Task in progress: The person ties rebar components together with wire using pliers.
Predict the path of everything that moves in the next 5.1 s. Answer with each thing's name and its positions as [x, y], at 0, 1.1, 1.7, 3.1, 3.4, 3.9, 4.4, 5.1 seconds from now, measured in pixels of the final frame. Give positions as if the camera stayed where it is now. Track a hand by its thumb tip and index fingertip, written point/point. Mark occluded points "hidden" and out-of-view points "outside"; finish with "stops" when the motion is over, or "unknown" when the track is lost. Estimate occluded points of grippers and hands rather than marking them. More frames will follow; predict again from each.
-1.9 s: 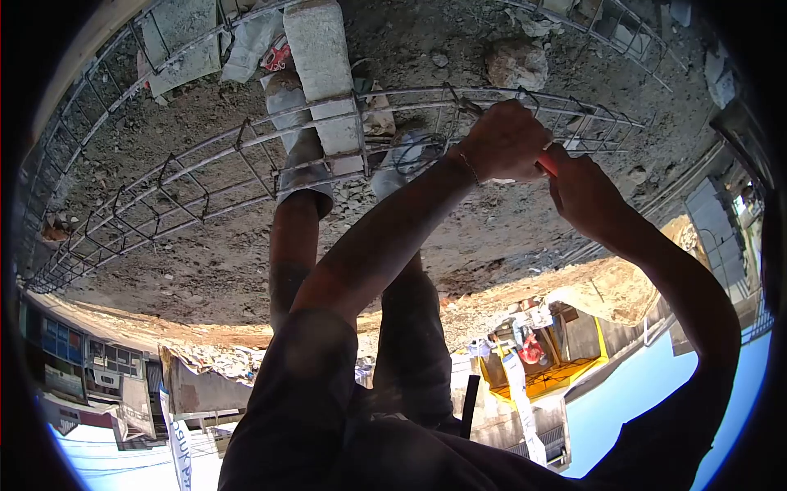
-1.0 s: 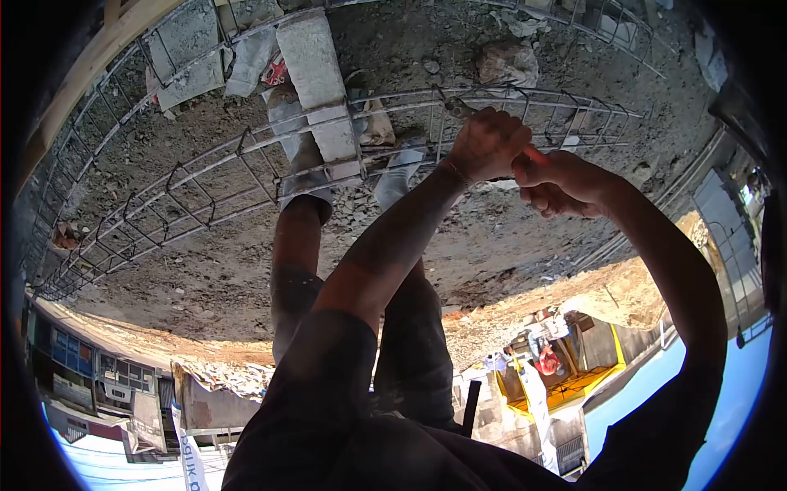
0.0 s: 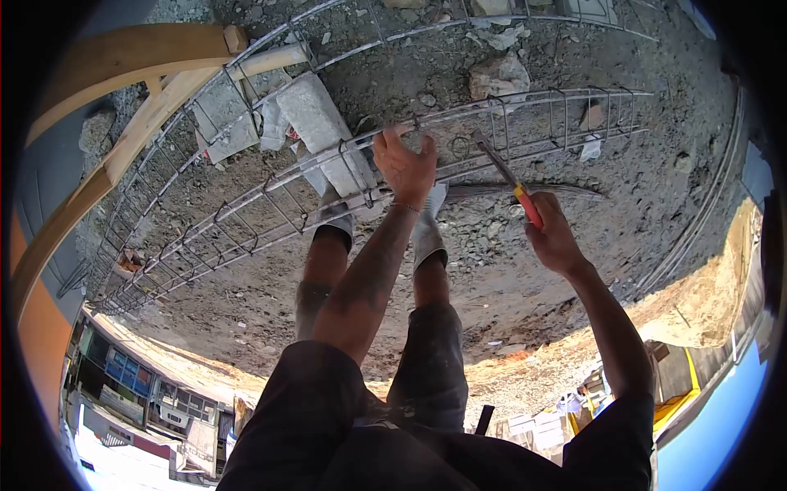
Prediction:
red and yellow handled pliers: [516, 189] [477, 269] [480, 156] [536, 255] [591, 133] [568, 194] [616, 195] [621, 149]
looped dark tie wire: hidden [373, 159] [426, 178] [396, 264] [448, 279] [533, 258] [614, 232] [634, 192]
left hand: [437, 140]/[408, 123] [391, 155]/[395, 163] [427, 176]/[421, 169] [407, 261]/[404, 261] [462, 270]/[462, 273] [547, 249]/[544, 250] [614, 195]/[618, 210] [644, 200]/[622, 194]
right hand: [531, 223]/[529, 202] [512, 306]/[493, 281] [486, 177]/[484, 154] [526, 270]/[521, 267] [589, 159]/[604, 154] [572, 214]/[583, 209] [612, 214]/[625, 213] [650, 183]/[637, 178]

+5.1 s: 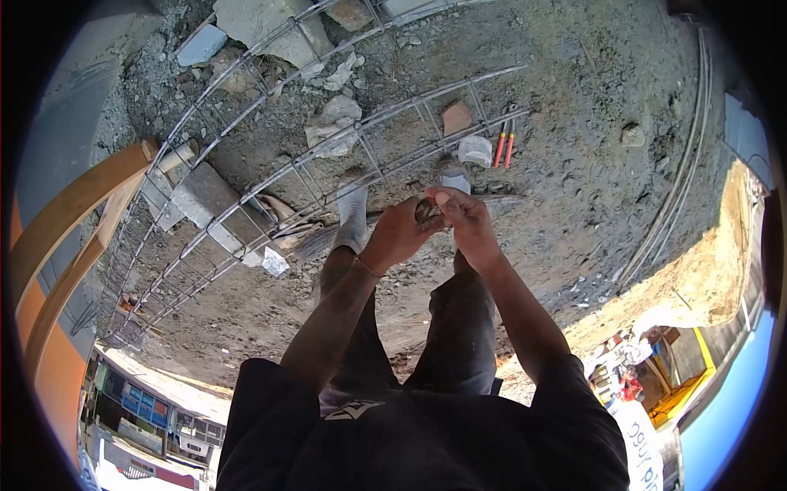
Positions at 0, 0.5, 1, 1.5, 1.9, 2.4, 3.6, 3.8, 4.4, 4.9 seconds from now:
looped dark tie wire: [425, 212] [535, 148] [505, 137] [513, 138] [515, 139] [512, 137] [510, 142] [523, 157] [511, 179] [539, 167]
left hand: [447, 218]/[421, 216] [485, 120]/[467, 105] [490, 90]/[478, 102] [498, 132]/[490, 138] [496, 134]/[487, 134] [455, 90]/[439, 83] [457, 164]/[435, 162] [459, 163]/[445, 147] [492, 194]/[502, 179] [512, 185]/[507, 180]
right hand: [442, 196]/[431, 194] [548, 129]/[542, 132] [519, 119]/[513, 120] [524, 125]/[516, 127] [522, 126]/[515, 130] [521, 126]/[514, 127] [520, 131]/[513, 131] [533, 142]/[528, 142] [535, 170]/[528, 162] [570, 164]/[562, 150]

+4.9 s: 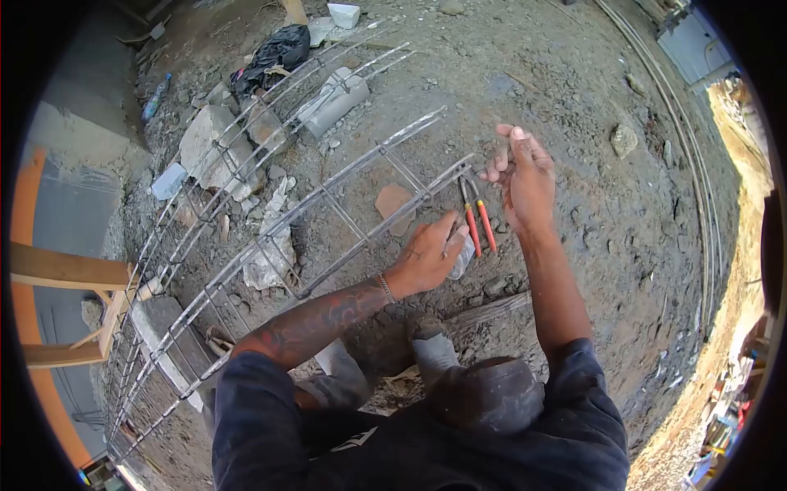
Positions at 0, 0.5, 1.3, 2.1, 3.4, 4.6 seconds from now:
looped dark tie wire: [483, 179] [443, 250] [459, 264] [378, 244] [365, 240] [377, 247]
left hand: [468, 239]/[462, 238] [450, 268]/[458, 275] [462, 273]/[467, 293] [360, 234]/[346, 204] [360, 229]/[363, 224] [350, 262]/[338, 256]
right hand: [514, 133]/[495, 129] [464, 171]/[447, 175] [468, 181]/[454, 185] [379, 240]/[375, 239] [371, 251]/[370, 249] [361, 243]/[372, 244]

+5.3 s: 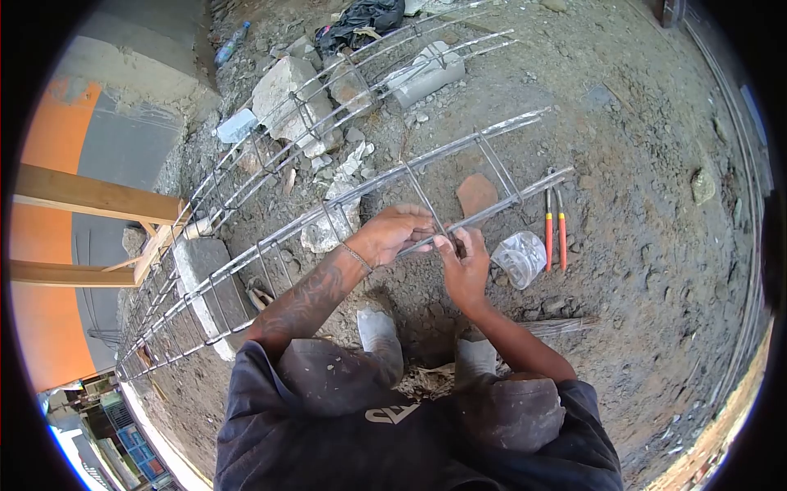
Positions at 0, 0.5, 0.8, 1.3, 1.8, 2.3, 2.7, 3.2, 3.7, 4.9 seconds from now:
red and yellow handled pliers: [556, 217] [556, 217] [556, 217] [556, 217] [556, 217] [556, 217] [556, 217] [555, 216] [570, 268] [446, 287]
looped dark tie wire: [454, 245] [455, 246] [456, 245] [455, 247] [446, 237] [451, 247] [411, 230] [403, 231] [407, 250] [407, 259]
left hand: [431, 223]/[435, 225] [432, 217]/[426, 209] [430, 218]/[426, 217] [432, 227]/[427, 231] [440, 230]/[442, 222] [444, 251]/[446, 235] [438, 245]/[435, 234] [439, 229]/[434, 228] [432, 234]/[434, 230] [431, 247]/[423, 230]
right hand: [441, 240]/[451, 236] [443, 240]/[451, 235] [444, 241]/[450, 238] [444, 241]/[451, 236] [447, 240]/[450, 235] [482, 231]/[473, 226] [421, 218]/[445, 232] [546, 236]/[563, 227] [561, 280]/[558, 289] [453, 286]/[449, 307]

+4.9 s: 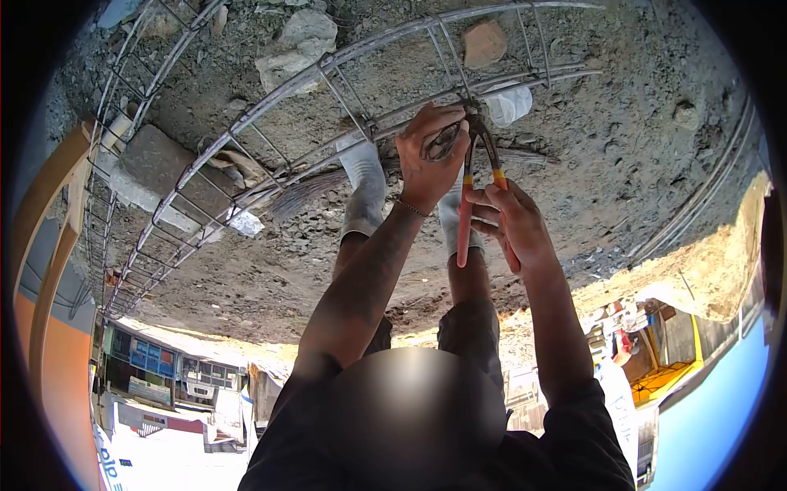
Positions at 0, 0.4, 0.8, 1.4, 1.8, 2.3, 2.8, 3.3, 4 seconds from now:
red and yellow handled pliers: [483, 179] [497, 182] [520, 171] [520, 182] [527, 159] [525, 169] [527, 140] [515, 136] [503, 158]
looped dark tie wire: [441, 141] [458, 164] [472, 173] [505, 153] [541, 110] [493, 157] hidden hidden hidden
left hand: [465, 129]/[462, 116] [470, 150]/[471, 131] [447, 175]/[439, 156] [496, 103]/[499, 124] [528, 121]/[531, 134] [511, 153]/[515, 159] [469, 77]/[455, 91] [467, 79]/[457, 97] [512, 136]/[508, 142]
right hand: [493, 185]/[477, 186] [498, 191]/[491, 198] [523, 192]/[530, 184] [522, 205]/[527, 200] [540, 207]/[561, 189] [526, 211]/[537, 208] [547, 162]/[549, 148] [534, 155]/[536, 139] [504, 216]/[508, 209]

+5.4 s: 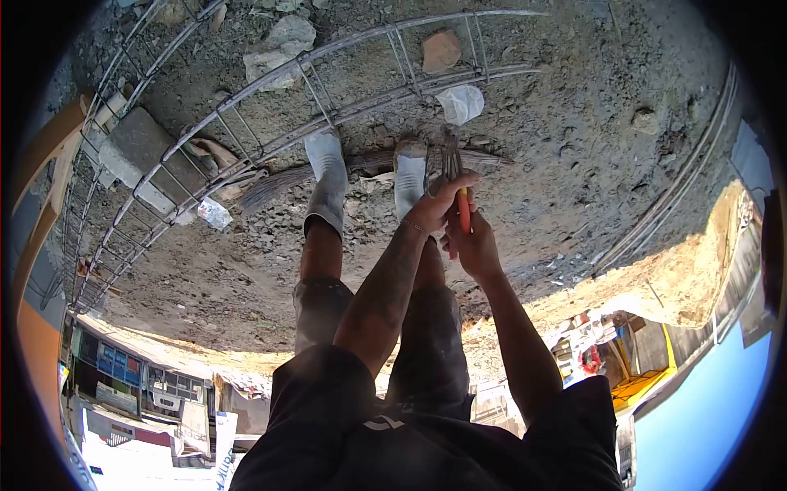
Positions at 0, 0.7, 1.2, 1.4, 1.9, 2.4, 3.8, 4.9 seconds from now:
red and yellow handled pliers: [461, 190] [474, 170] [519, 99] stops
looped dark tie wire: [438, 187] [390, 136] [445, 153] [427, 136] [492, 140] [457, 89] [392, 34] [392, 34]
left hand: [468, 176]/[475, 177] [411, 130]/[408, 139] [442, 121]/[455, 136] [411, 107]/[419, 110] [476, 184]/[472, 161] [403, 49]/[372, 21] [391, 27]/[389, 26] [384, 22]/[380, 33]
right hand: [453, 229]/[461, 219] [464, 205]/[475, 201] [473, 113]/[458, 117] [509, 107]/[496, 109] [531, 74]/[520, 72] [455, 84]/[444, 83] [385, 38]/[390, 38] [388, 28]/[405, 50]

